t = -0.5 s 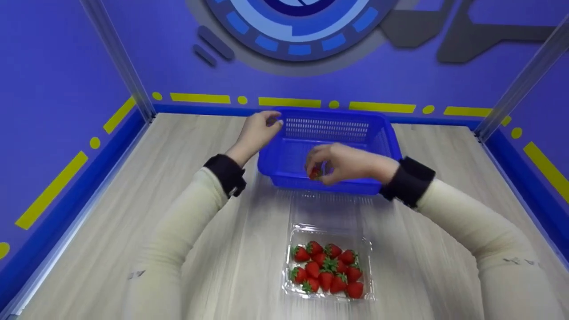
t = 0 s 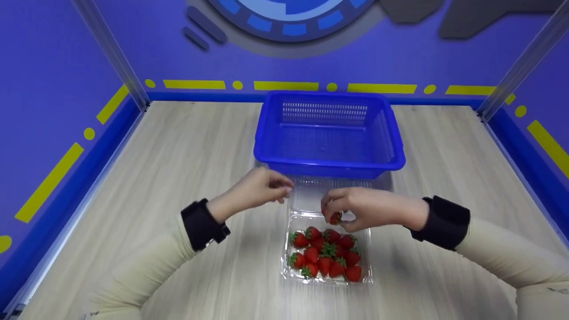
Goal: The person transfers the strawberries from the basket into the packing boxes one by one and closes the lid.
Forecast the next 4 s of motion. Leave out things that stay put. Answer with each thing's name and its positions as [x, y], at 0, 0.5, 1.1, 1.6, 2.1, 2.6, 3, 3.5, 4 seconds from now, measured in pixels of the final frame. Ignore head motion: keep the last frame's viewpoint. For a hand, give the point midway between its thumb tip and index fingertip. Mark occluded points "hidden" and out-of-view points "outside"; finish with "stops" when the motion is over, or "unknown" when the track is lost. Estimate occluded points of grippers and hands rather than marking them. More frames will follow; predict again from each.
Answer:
red strawberry: [335, 217] [318, 241] [300, 249] [301, 251] [302, 252] [301, 252] [305, 255] stops
clear plastic clamshell box: [327, 236] [327, 236] [327, 236] [327, 236] [327, 236] [327, 236] [327, 236] [327, 236] [332, 253]
left hand: [293, 192] [290, 222] [294, 231] [295, 232] [295, 231] [294, 231] [291, 213] [300, 203] [305, 212]
right hand: [338, 226] [328, 244] [303, 254] [302, 255] [303, 254] [306, 253] [332, 232] [380, 208] [380, 205]

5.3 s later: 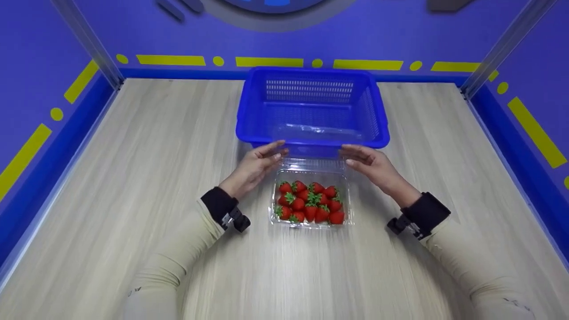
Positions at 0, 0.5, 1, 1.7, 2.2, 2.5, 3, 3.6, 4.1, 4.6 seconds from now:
clear plastic clamshell box: [311, 187] [312, 187] [313, 195] [314, 199] [315, 196] [315, 195] [314, 196] [315, 195] [314, 192] [313, 180]
left hand: [284, 153] [277, 168] [269, 207] [284, 228] [285, 226] [284, 225] [285, 225] [285, 225] [285, 220] [286, 207]
right hand: [347, 159] [349, 164] [350, 180] [351, 189] [350, 188] [350, 187] [358, 214] [353, 226] [353, 221] [350, 207]

